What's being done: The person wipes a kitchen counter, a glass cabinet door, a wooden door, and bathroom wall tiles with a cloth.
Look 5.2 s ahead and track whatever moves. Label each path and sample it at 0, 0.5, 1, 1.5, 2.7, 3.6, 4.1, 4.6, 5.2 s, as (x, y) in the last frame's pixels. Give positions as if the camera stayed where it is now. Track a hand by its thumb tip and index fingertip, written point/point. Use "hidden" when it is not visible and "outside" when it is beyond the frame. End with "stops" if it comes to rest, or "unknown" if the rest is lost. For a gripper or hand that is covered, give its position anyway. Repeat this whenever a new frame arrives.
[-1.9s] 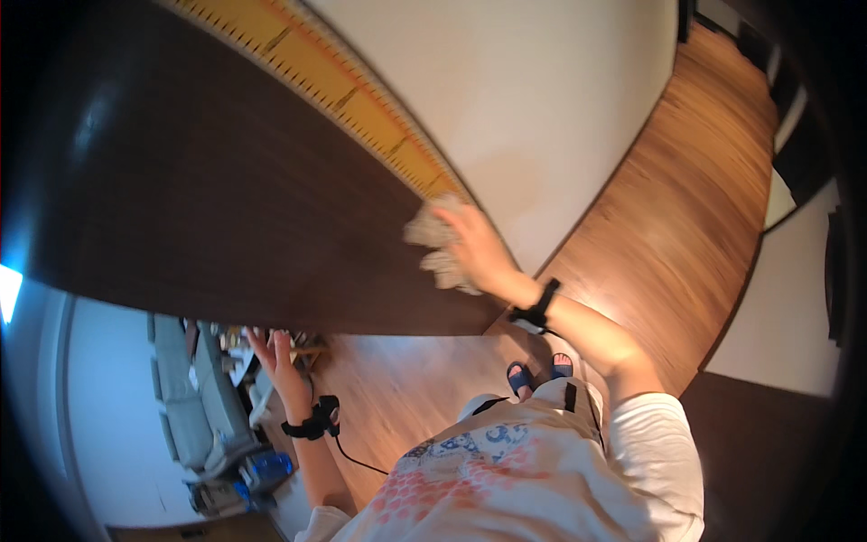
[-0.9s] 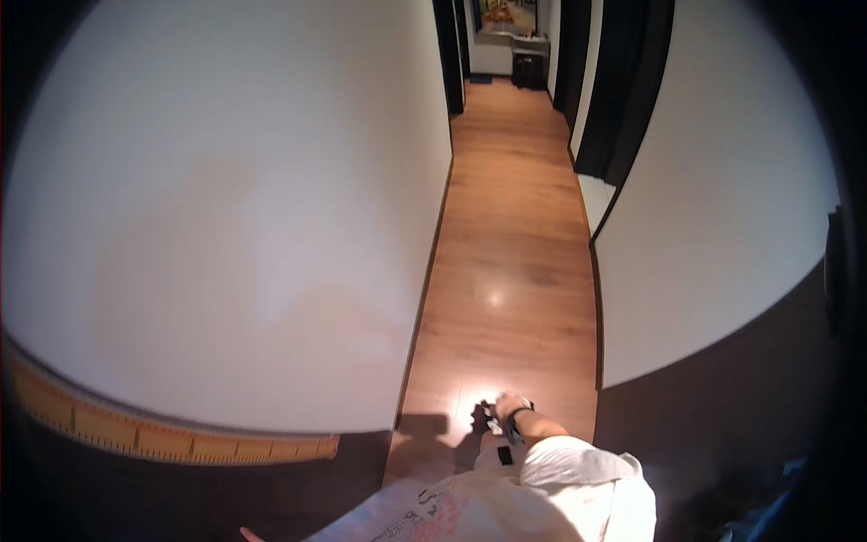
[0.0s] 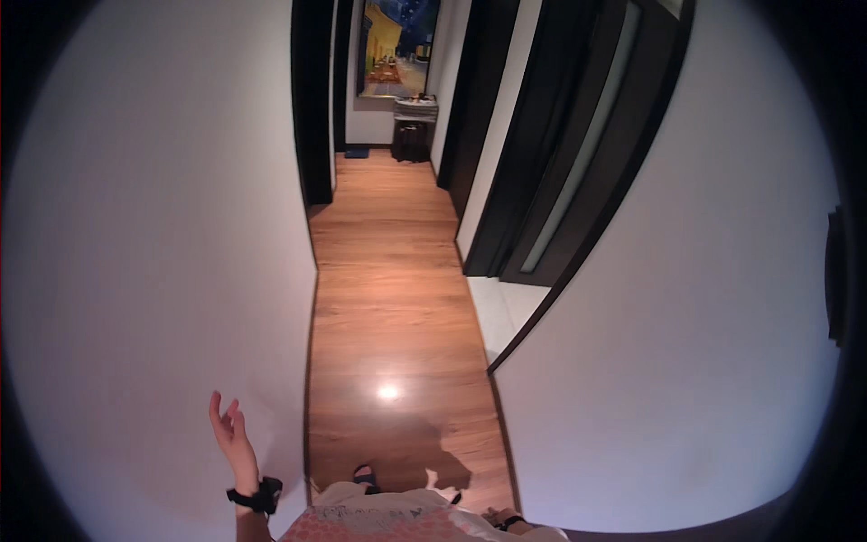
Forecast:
patterned cleaning cloth: (469, 445) (468, 349) (465, 271) (479, 345) (566, 274) (623, 130) (604, 159) (595, 140) (582, 114)
left hand: (236, 410)/(215, 390) (333, 229)/(327, 216) (341, 187)/(338, 184) (418, 156)/(420, 156) (574, 172)/(574, 164) (580, 186)/(579, 178) (568, 180)/(566, 173) (564, 170)/(561, 163) (555, 174)/(552, 167)
right hand: (488, 517)/(487, 511) (477, 420)/(482, 425) (473, 263)/(479, 262) (484, 334)/(483, 340) (576, 272)/(579, 275) (622, 133)/(622, 128) (607, 166)/(605, 162) (614, 54)/(614, 48) (590, 119)/(584, 118)

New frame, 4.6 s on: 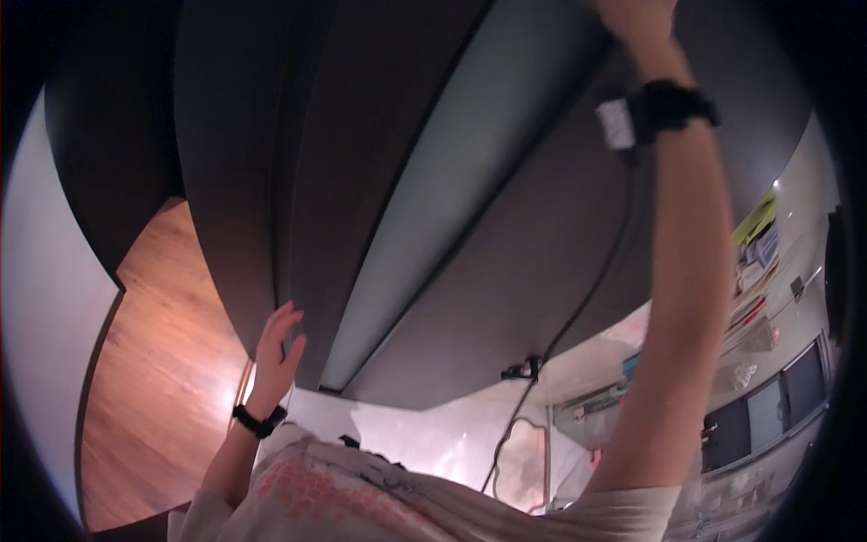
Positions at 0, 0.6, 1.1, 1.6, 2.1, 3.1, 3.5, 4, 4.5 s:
patterned cleaning cloth: (468, 263) (426, 171) hidden (311, 254) (699, 12) (689, 201) (544, 315) (689, 226) (620, 271)
dark door with frosted glass strip: (494, 224) (494, 224) (494, 224) (494, 224) (494, 224) (494, 224) (494, 224) (494, 224) (516, 229)
left hand: (300, 336)/(299, 313) (280, 335)/(278, 314) (259, 336)/(256, 320) (256, 333)/(254, 315) (232, 345)/(231, 328) (399, 317)/(393, 270) (404, 311)/(393, 267) (415, 304)/(380, 284) (492, 357)/(481, 329)
right hand: outside (456, 196)/(429, 186) unknown

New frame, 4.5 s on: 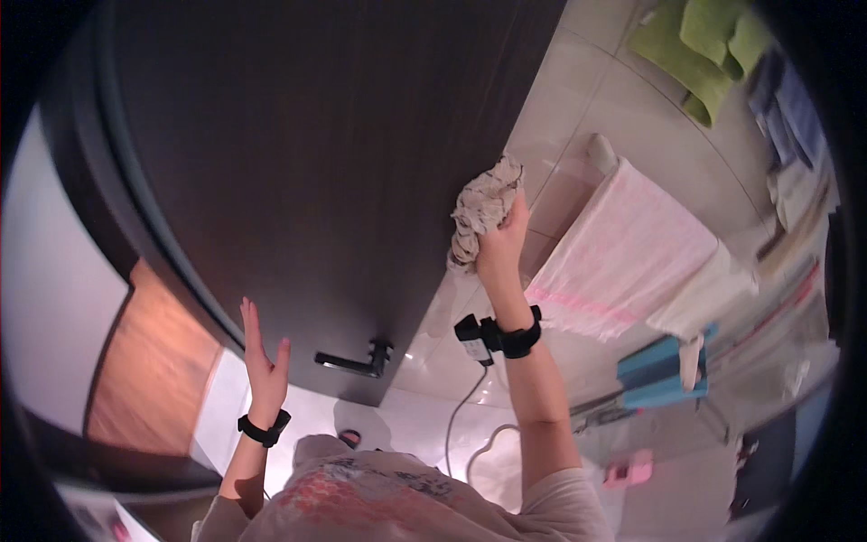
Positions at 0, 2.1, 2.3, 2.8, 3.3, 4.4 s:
patterned cleaning cloth: (482, 206) (331, 121) (338, 50) outside outside outside
dark door with frosted glass strip: (298, 176) (85, 256) (81, 246) (95, 229) (112, 239) (113, 250)
left hand: (282, 337)/(252, 298) (97, 375)/(70, 380) (103, 342)/(73, 338) (106, 280)/(84, 276) stops
right hand: (466, 197)/(480, 167) (342, 134)/(329, 125) (357, 58)/(346, 46) outside (425, 9)/outside outside

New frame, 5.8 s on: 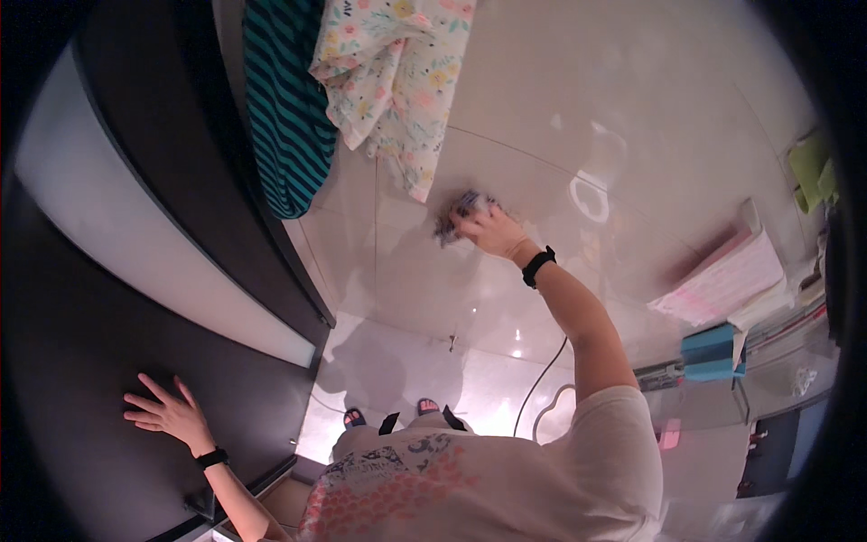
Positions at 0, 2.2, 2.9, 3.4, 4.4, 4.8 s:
patterned cleaning cloth: (465, 214) (773, 91) hidden hidden (493, 241) (703, 77)
left hand: (172, 372)/(139, 370) (325, 354)/(314, 329) (320, 328)/(314, 308) (276, 388)/(264, 374) (301, 390)/(296, 373) (308, 410)/(303, 394)

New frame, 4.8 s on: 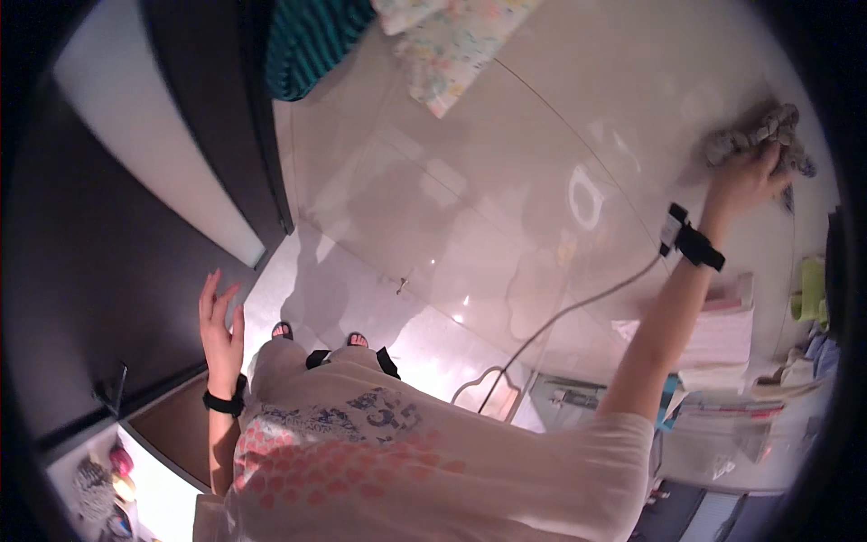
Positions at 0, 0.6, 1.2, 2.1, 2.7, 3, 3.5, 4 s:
patterned cleaning cloth: (759, 140) (536, 198) (552, 281) (601, 286) (737, 257) (495, 188) (639, 262) (417, 207)
left hand: (235, 306)/(235, 287) (255, 271)/(259, 254) (296, 250)/(304, 232) (471, 122)/(486, 79) (534, 52)/(526, 7) (516, 34)/(520, 4) (512, 64)/(515, 20) (497, 147)/(531, 109)
right hand: (747, 135)/(764, 128) (542, 219)/(540, 195) (549, 273)/(566, 277) (603, 276)/(612, 284) (716, 225)/(734, 219) (474, 195)/(482, 168) (625, 269)/(651, 263) (406, 221)/(416, 204)

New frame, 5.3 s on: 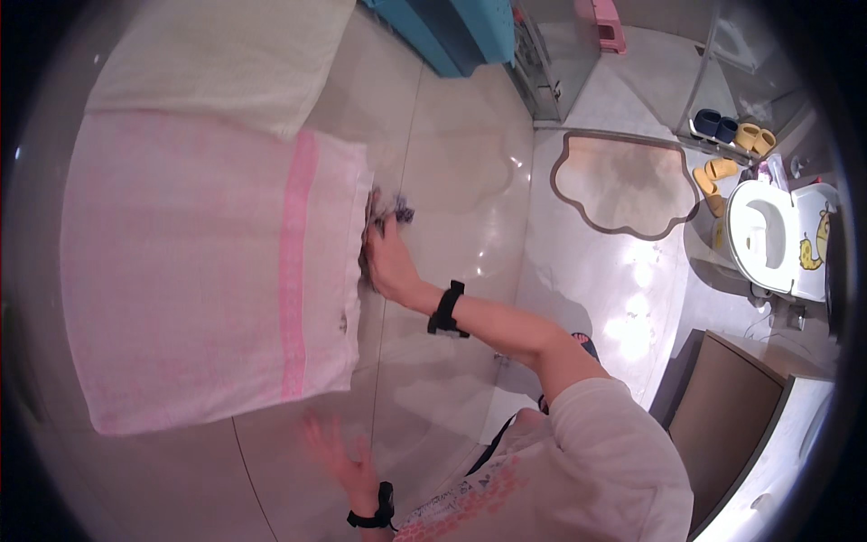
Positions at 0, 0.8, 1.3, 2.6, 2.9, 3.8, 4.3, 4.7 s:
patterned cleaning cloth: (383, 217) (399, 116) (499, 185) hidden hidden outside hidden outside
left hand: (356, 436)/(330, 416) (496, 257)/(496, 232) (557, 193)/(537, 182) (558, 146)/(537, 151) (566, 127)/(547, 134) (581, 139)/(554, 142) (604, 163)/(580, 164) (590, 130)/(567, 129)
right hand: (373, 235)/(370, 212) (403, 132)/(389, 115) (512, 191)/(492, 184) unknown

